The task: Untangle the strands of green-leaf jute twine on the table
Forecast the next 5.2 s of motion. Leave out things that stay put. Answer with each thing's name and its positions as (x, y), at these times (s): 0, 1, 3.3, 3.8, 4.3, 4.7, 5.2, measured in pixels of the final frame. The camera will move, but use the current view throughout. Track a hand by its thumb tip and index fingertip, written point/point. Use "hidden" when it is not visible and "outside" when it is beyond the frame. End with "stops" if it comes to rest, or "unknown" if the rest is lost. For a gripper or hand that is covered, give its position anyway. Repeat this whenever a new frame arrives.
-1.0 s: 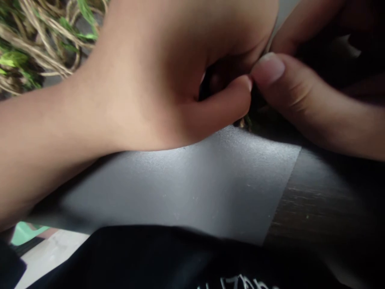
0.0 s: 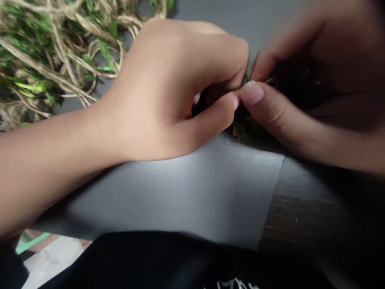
small knotted bunch of green-leaf jute twine: (242, 111) (257, 85) (267, 57) (245, 58) (267, 29) (261, 73) (259, 70)
right hand: (238, 108)/(253, 96) (261, 94)/(269, 56) unknown

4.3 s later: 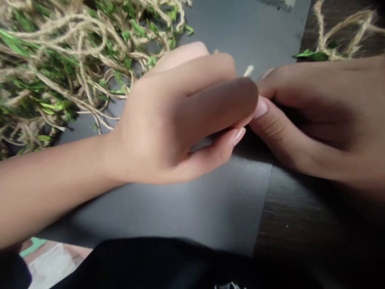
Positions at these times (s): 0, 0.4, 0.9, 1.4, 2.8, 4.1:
small knotted bunch of green-leaf jute twine: (248, 76) (246, 103) (244, 101) (240, 97) (237, 79) (235, 94)
left hand: (246, 149)/(232, 133) (241, 126)/(228, 121) (240, 122)/(221, 113) (239, 112)/(223, 112) (229, 104)/(220, 112) (214, 127)/(212, 132)
right hand: (249, 111)/(247, 128) (258, 113)/(243, 129) (253, 114)/(232, 118) (250, 116)/(233, 122) (235, 119)/(231, 111) (235, 134)/(222, 130)

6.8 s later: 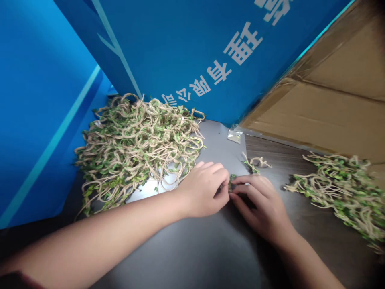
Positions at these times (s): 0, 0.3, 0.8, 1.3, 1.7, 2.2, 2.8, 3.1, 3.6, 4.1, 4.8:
small knotted bunch of green-leaf jute twine: (232, 184) (232, 185) (230, 185) (234, 187) (235, 192) (233, 193) (234, 198) (234, 200) (241, 192) (237, 193) (244, 192)
right hand: (233, 195)/(234, 194) (236, 196)/(236, 196) (235, 194)/(232, 189) (241, 192)/(237, 193) (241, 194)/(240, 196) (236, 195)/(237, 196) (235, 195)/(233, 189) (234, 196)/(234, 194) (250, 189)/(247, 191) (238, 192)/(237, 190) (259, 186)/(266, 178)

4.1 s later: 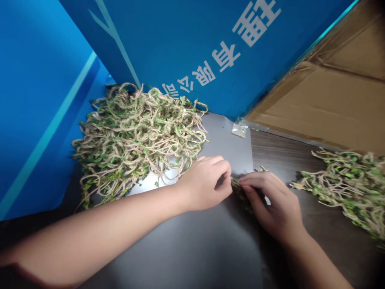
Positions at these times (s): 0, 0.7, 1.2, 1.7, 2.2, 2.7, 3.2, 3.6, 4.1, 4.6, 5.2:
small knotted bunch of green-leaf jute twine: (240, 189) (248, 189) (241, 188) (244, 184) (245, 172) (243, 185) (242, 186) (241, 185) (238, 185) (237, 188) (238, 194)
left hand: (227, 180)/(226, 183) (226, 178)/(224, 181) (230, 181)/(230, 183) (227, 181)/(232, 182) (217, 168)/(227, 162) (235, 189)/(234, 187) (240, 194)/(232, 187) (235, 189)/(232, 189) (233, 186)/(231, 188) stops
right hand: (241, 189)/(240, 186) (264, 183)/(273, 175) (246, 189)/(246, 182) (244, 190)/(242, 184) (255, 183)/(255, 168) (243, 192)/(239, 174) (246, 193)/(240, 174) (242, 195)/(237, 175) (241, 191)/(239, 184) (239, 193)/(237, 192) (242, 196)/(242, 197)

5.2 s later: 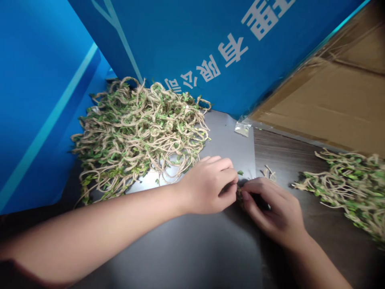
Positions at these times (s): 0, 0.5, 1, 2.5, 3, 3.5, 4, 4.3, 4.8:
small knotted bunch of green-leaf jute twine: (240, 193) (239, 184) (239, 185) (239, 185) (239, 185) (239, 185) (239, 185) (239, 188) (242, 192)
left hand: (234, 184)/(231, 187) (232, 184)/(230, 188) (233, 184)/(229, 188) (232, 184)/(229, 188) (231, 185)/(229, 189) (231, 185)/(230, 189) (231, 185)/(229, 189) (231, 183)/(228, 187) (241, 192)/(232, 189)
right hand: (244, 195)/(244, 196) (242, 193)/(239, 189) (241, 193)/(241, 191) (243, 192)/(242, 192) (241, 193)/(239, 191) (241, 193)/(238, 191) (240, 193)/(239, 191) (243, 192)/(241, 192) (249, 190)/(245, 191)

